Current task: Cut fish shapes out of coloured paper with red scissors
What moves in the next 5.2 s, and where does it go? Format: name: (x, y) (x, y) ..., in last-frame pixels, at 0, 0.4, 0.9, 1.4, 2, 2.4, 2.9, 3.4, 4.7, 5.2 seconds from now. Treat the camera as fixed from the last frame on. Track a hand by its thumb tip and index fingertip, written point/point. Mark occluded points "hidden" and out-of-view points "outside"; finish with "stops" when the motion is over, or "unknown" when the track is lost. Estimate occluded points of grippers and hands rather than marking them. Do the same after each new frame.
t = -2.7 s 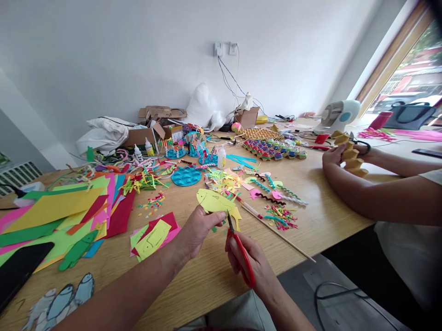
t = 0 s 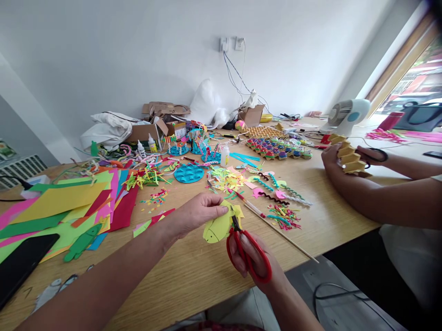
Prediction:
red-handled scissors: (245, 248) (247, 249) (246, 250) (247, 252) (247, 252) (247, 253) (246, 254) (246, 253) (244, 256) (246, 258)
yellow paper fish: (220, 226) (224, 232) (225, 232) (224, 234) (223, 235) (224, 235) (223, 236) (223, 236) (218, 237) (216, 240)
left hand: (235, 210)/(231, 217) (237, 213)/(228, 218) (237, 214)/(231, 218) (238, 215)/(231, 220) (238, 216)/(233, 220) (238, 217)/(232, 221) (237, 218)/(230, 222) (238, 217)/(230, 221) (233, 220)/(227, 223) (233, 225)/(228, 227)
right hand: (237, 233)/(231, 255) (236, 235)/(228, 255) (237, 236)/(231, 256) (237, 237)/(231, 256) (236, 237)/(235, 259) (236, 237)/(235, 260) (235, 239)/(234, 263) (236, 239)/(234, 260) (234, 242)/(235, 264) (235, 242)/(236, 264)

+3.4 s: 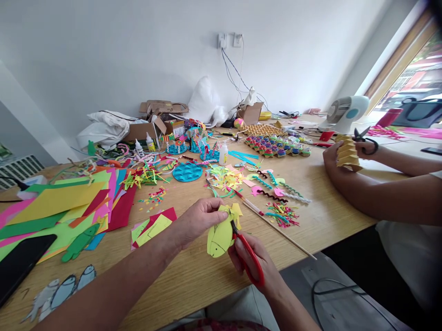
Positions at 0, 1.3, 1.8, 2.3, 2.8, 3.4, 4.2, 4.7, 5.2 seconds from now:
yellow paper fish: (220, 234) (215, 236) (213, 239) (208, 240) (211, 238) (219, 235) (221, 235) (218, 236) (212, 238)
left hand: (235, 215)/(227, 220) (231, 218)/(224, 222) (230, 223)/(225, 226) (225, 228)/(221, 227) (229, 225)/(228, 226) (236, 218)/(228, 221) (238, 216)/(230, 221) (234, 218)/(225, 221) (229, 223)/(225, 226)
right hand: (234, 237)/(232, 258) (232, 240)/(233, 262) (232, 240)/(234, 262) (232, 245)/(240, 265) (234, 243)/(235, 263) (234, 238)/(236, 259) (235, 237)/(233, 258) (235, 240)/(233, 261) (234, 243)/(238, 268)

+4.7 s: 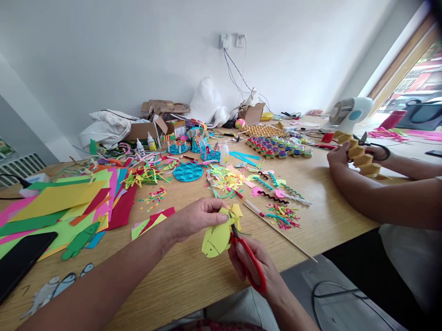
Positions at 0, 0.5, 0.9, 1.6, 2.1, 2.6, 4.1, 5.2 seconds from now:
red-handled scissors: (244, 257) (245, 259) (244, 259) (247, 259) (255, 222) (238, 209) (218, 265) (227, 262)
yellow paper fish: (218, 236) (211, 239) (206, 239) (199, 236) (203, 232) (208, 221) (188, 204) (200, 213)
left hand: (234, 219)/(225, 222) (229, 224)/(224, 227) (224, 226)/(219, 228) (218, 229)/(212, 231) (220, 230)/(218, 230) (216, 218)/(218, 209) (200, 211)/(201, 212) (213, 219)/(215, 218)
right hand: (234, 241)/(232, 262) (234, 244)/(238, 269) (233, 246)/(238, 270) (232, 251)/(248, 271) (232, 227)/(237, 223) (219, 216)/(228, 213) (206, 250)/(211, 277) (219, 243)/(216, 271)

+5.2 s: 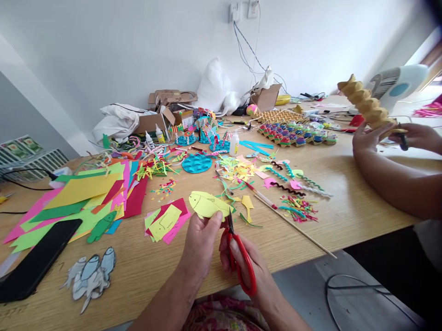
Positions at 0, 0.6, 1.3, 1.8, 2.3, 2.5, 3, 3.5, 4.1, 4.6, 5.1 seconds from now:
red-handled scissors: (237, 255) (238, 254) (238, 255) (240, 259) (239, 262) (240, 262) (242, 262) (242, 260) (242, 260) (241, 258) (237, 258)
left hand: (221, 211)/(224, 211) (223, 213)/(226, 211) (222, 214)/(226, 214) (221, 215)/(223, 215) (218, 219)/(222, 219) (217, 220)/(221, 220) (214, 222)/(221, 222) (217, 218)/(218, 221) (221, 219)/(218, 223) (220, 216)/(215, 221) (219, 211)/(214, 216)
right hand: (228, 236)/(225, 262) (229, 236)/(220, 260) (229, 238)/(226, 262) (229, 244)/(231, 268) (227, 247)/(236, 275) (226, 247)/(234, 274) (228, 248)/(238, 274) (227, 245)/(236, 272) (227, 247)/(238, 272) (227, 247)/(241, 272) (225, 244)/(232, 270)

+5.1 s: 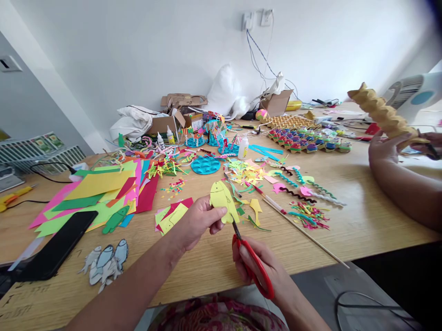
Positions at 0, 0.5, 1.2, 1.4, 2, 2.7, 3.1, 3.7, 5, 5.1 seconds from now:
yellow paper fish: (223, 201) (226, 205) (225, 205) (225, 206) (224, 207) stops
left hand: (231, 210)/(225, 215) (233, 213)/(228, 221) (235, 212)/(229, 223) (234, 212)/(229, 224) (232, 213)/(227, 224) (229, 214)/(223, 222) (229, 213)/(222, 221) (229, 211)/(225, 219) (225, 208)/(225, 208) (224, 205)/(224, 206)
right hand: (236, 243)/(241, 269) (236, 242)/(231, 262) (235, 239)/(234, 262) (235, 240)/(235, 264) (234, 240)/(238, 266) (234, 244)/(238, 267) (234, 243)/(240, 267) stops

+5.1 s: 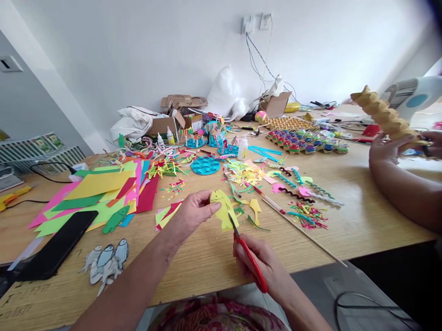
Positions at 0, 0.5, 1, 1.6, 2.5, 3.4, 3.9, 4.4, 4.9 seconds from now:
red-handled scissors: (246, 254) (248, 258) (249, 259) (235, 250) (237, 259) (237, 256) (238, 256) stops
yellow paper fish: (224, 210) (229, 210) (237, 221) (220, 208) (230, 219) (230, 220) (234, 220) (235, 222) (235, 224)
left hand: (224, 205)/(224, 205) (228, 209)/(224, 207) (236, 225)/(228, 215) (217, 205)/(214, 211) (226, 218)/(223, 228) (225, 216)/(223, 226) (228, 217)/(225, 228) stops
right hand: (234, 242)/(242, 264) (237, 240)/(234, 260) (238, 239)/(233, 258) (224, 234)/(226, 259) (227, 238)/(223, 259) (228, 237)/(223, 259) (229, 237)/(223, 258) (232, 238)/(223, 260) (231, 239)/(226, 263)

